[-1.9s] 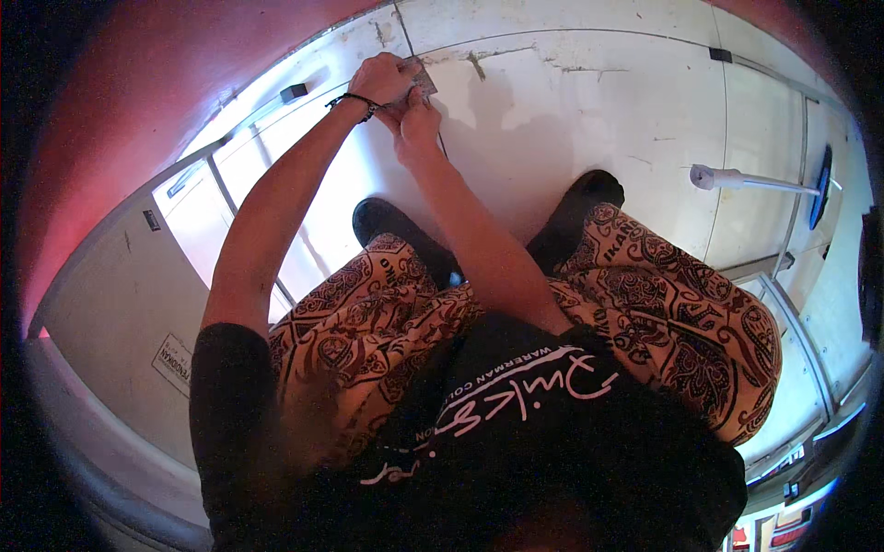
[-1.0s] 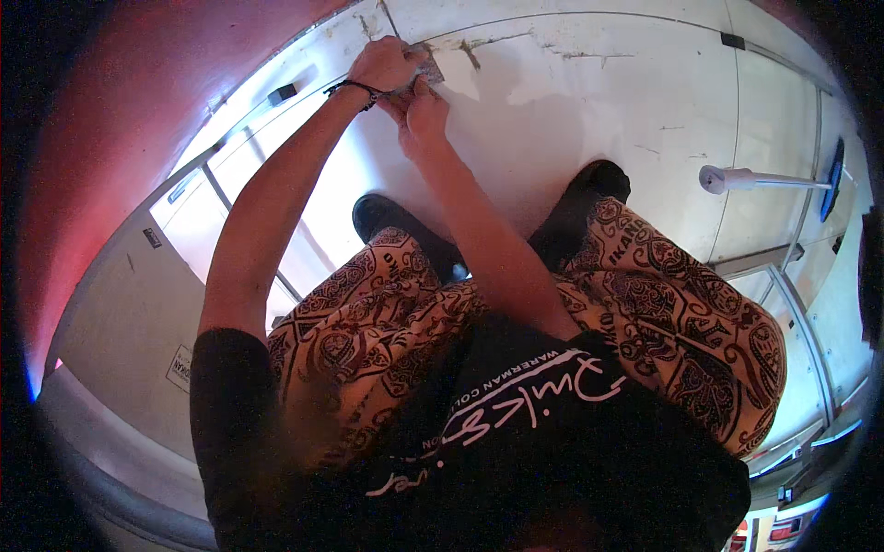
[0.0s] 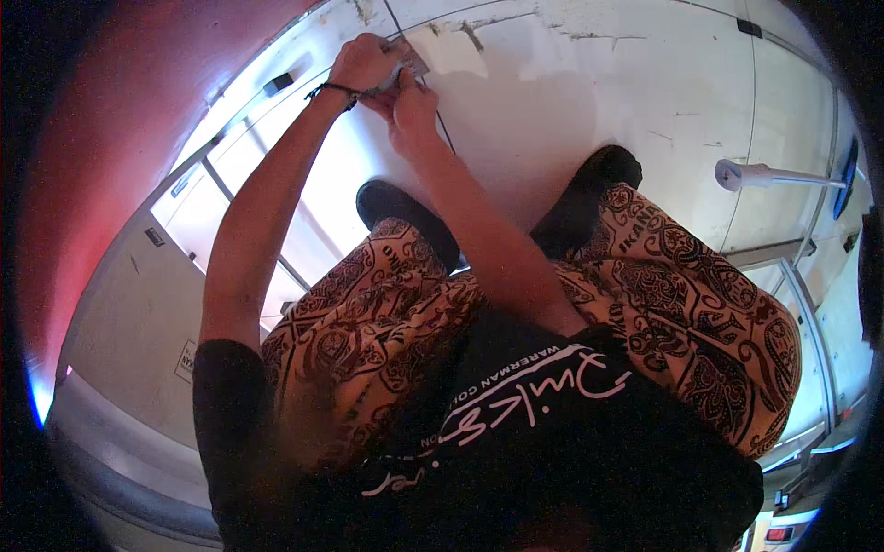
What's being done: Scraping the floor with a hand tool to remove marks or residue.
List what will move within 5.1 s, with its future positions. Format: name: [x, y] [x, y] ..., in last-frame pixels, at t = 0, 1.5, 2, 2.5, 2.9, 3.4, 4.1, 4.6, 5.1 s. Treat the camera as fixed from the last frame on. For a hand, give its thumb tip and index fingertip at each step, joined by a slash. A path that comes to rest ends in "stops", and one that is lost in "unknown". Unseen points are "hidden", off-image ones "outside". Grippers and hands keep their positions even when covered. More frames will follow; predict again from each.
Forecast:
metal scraper with wooden handle: [389, 81] [395, 82] [425, 61] [476, 56] [433, 70] [475, 39] [402, 65] [470, 59] [455, 71]
left hand: [410, 47]/[390, 52] [414, 43]/[396, 53] [445, 30]/[425, 36] [497, 31]/[472, 30] [458, 36]/[433, 42] [492, 15]/[470, 14] [424, 33]/[399, 42] [498, 34]/[471, 33] [488, 50]/[459, 53]
right hand: [410, 70]/[388, 72] [413, 67]/[395, 69] [445, 53]/[422, 51] [487, 50]/[467, 41] [455, 59]/[430, 56] [484, 32]/[457, 30] [422, 53]/[399, 56] [494, 54]/[469, 45] [482, 62]/[457, 62]

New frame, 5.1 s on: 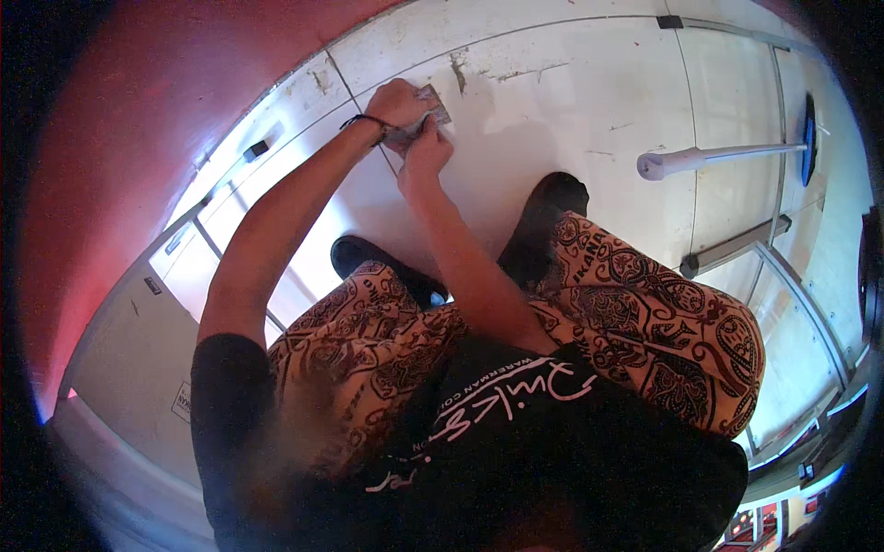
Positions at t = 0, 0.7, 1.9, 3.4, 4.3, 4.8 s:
metal scraper with wooden handle: [410, 127] [393, 138] [372, 94] [389, 140] [404, 120] [387, 135]
left hand: [437, 103]/[413, 109] [425, 107]/[402, 114] [389, 79]/[377, 80] [407, 102]/[395, 117] [435, 86]/[420, 93] [409, 96]/[397, 105]
right hand: [433, 116]/[411, 118] [408, 126]/[388, 129] [378, 92]/[360, 90] [419, 120]/[401, 126] [441, 105]/[414, 113] [419, 113]/[395, 125]

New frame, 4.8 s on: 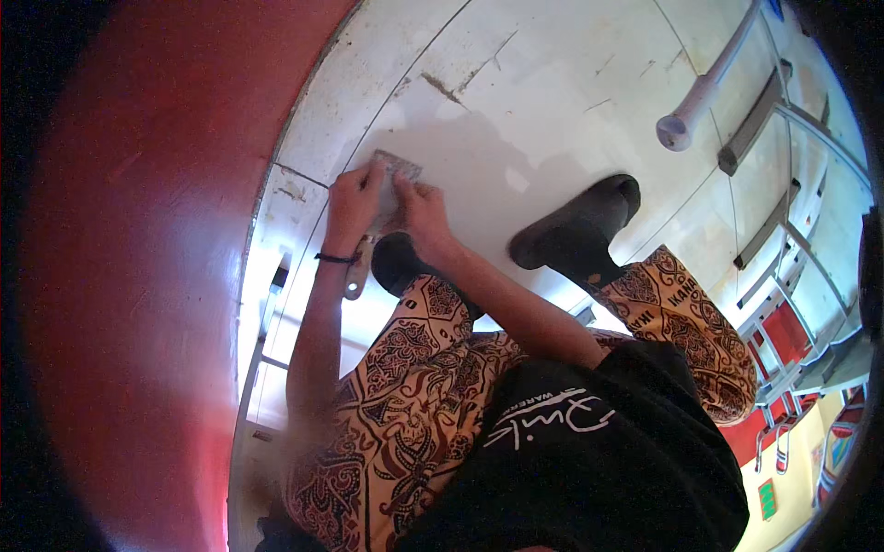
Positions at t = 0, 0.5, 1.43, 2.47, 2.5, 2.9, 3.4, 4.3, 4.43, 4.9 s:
metal scraper with wooden handle: [385, 206] [407, 137] [414, 134] [434, 166] [436, 169] [444, 150] [451, 145] [372, 185] [376, 165] [384, 186]
left hand: [382, 158]/[375, 169] [422, 92]/[399, 110] [425, 85]/[406, 105] [441, 101]/[425, 114] [440, 108]/[425, 124] [444, 93]/[430, 113] [443, 98]/[436, 119] [377, 142]/[373, 160] [389, 116]/[377, 135] [399, 133]/[385, 150]
right hand: [402, 170]/[387, 190] [437, 107]/[410, 120] [443, 102]/[422, 118] [455, 113]/[438, 125] [453, 123]/[438, 135] [460, 110]/[448, 122] [455, 126]/[452, 112] [397, 148]/[381, 169] [406, 127]/[388, 144] [413, 145]/[393, 168]

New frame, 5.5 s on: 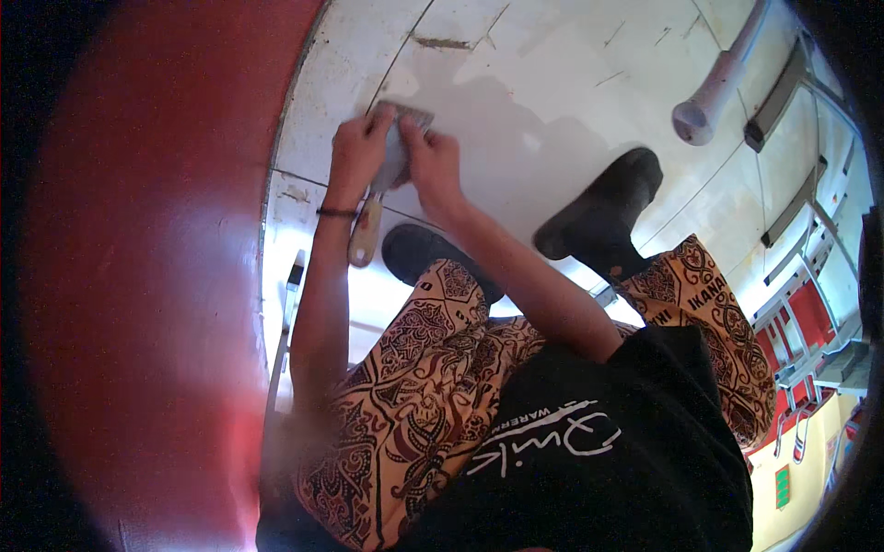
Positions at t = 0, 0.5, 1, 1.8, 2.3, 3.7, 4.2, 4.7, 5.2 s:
metal scraper with wooden handle: [388, 161] [400, 136] [394, 133] [423, 82] [332, 237] [361, 206] [344, 176] [361, 199] [340, 146]
left hand: [394, 108]/[384, 128] [413, 78]/[396, 101] [411, 73]/[394, 96] [440, 36]/[416, 60] [325, 202]/[340, 212] [333, 156]/[341, 169] [325, 139]/[340, 157] [334, 131]/[339, 150] [333, 110]/[342, 128]
right hand: [406, 123]/[396, 148] [427, 95]/[410, 126] [423, 89]/[408, 112] [452, 49]/[437, 65] [339, 203]/[338, 217] [350, 155]/[355, 169] [342, 142]/[357, 154] [347, 135]/[355, 148] [346, 108]/[355, 128]

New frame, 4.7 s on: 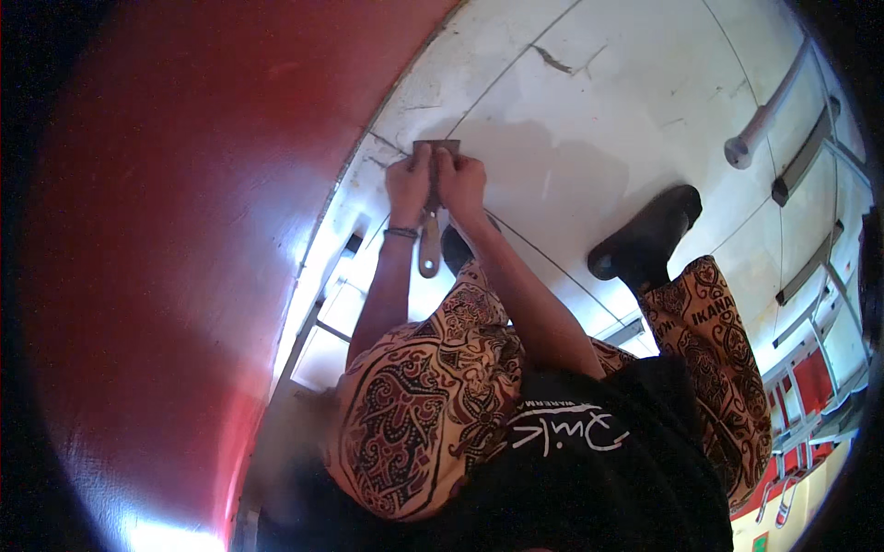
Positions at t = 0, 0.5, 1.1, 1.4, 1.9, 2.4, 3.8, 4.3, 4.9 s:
metal scraper with wooden handle: [432, 190] [424, 138] [448, 166] [454, 169] [378, 184] [341, 228] [359, 234] [403, 174] [404, 164]
left hand: [423, 124]/[419, 144] [427, 105]/[426, 125] [432, 104]/[438, 118] [442, 122]/[443, 139] [367, 165]/[360, 167] [344, 212]/[335, 197] [358, 213]/[352, 209] [400, 162]/[394, 164] [401, 152]/[393, 154]
right hand: [436, 129]/[437, 144] [439, 106]/[440, 127] [451, 112]/[458, 132] [460, 128]/[459, 144] [390, 168]/[381, 180] [401, 248]/[405, 254] [398, 249]/[401, 252] [396, 245]/[400, 249] [392, 242]/[396, 249]

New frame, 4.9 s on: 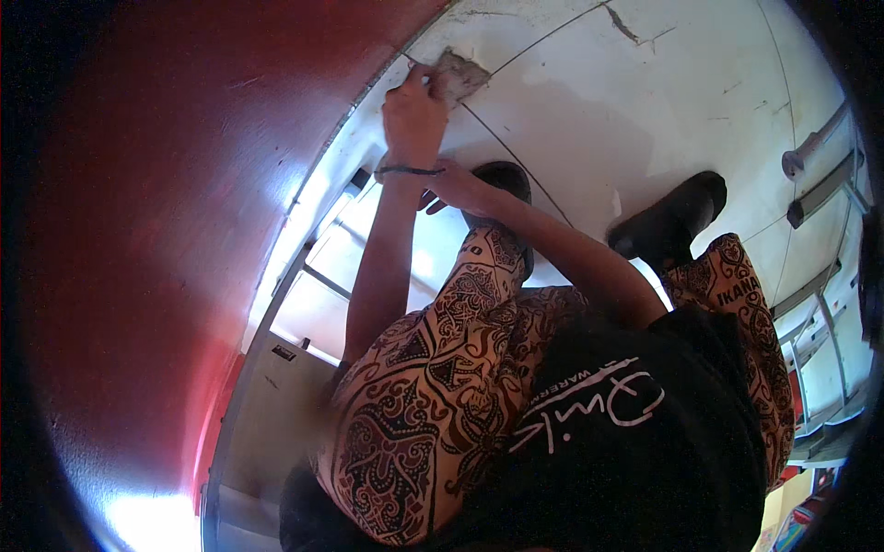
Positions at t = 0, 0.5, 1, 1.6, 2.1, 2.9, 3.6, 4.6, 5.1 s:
metal scraper with wooden handle: [442, 92] [347, 158] [399, 126] [407, 122] [388, 159] [419, 174] [423, 185] [432, 162] [449, 168]
left hand: [442, 78]/[430, 80] [347, 142]/[344, 154] [391, 114]/[385, 120] [400, 108]/[392, 115] [394, 137]/[386, 146] [419, 143]/[407, 161] [416, 137]/[428, 152] [422, 124]/[430, 138] [435, 122]/[438, 130]
right hand: [410, 177]/[410, 186] [411, 178]/[410, 185] [411, 177]/[411, 186] [411, 175]/[410, 184] [420, 132]/[402, 149] [442, 134]/[432, 151] [439, 142]/[431, 152] [448, 118]/[444, 127] [459, 112]/[461, 124]

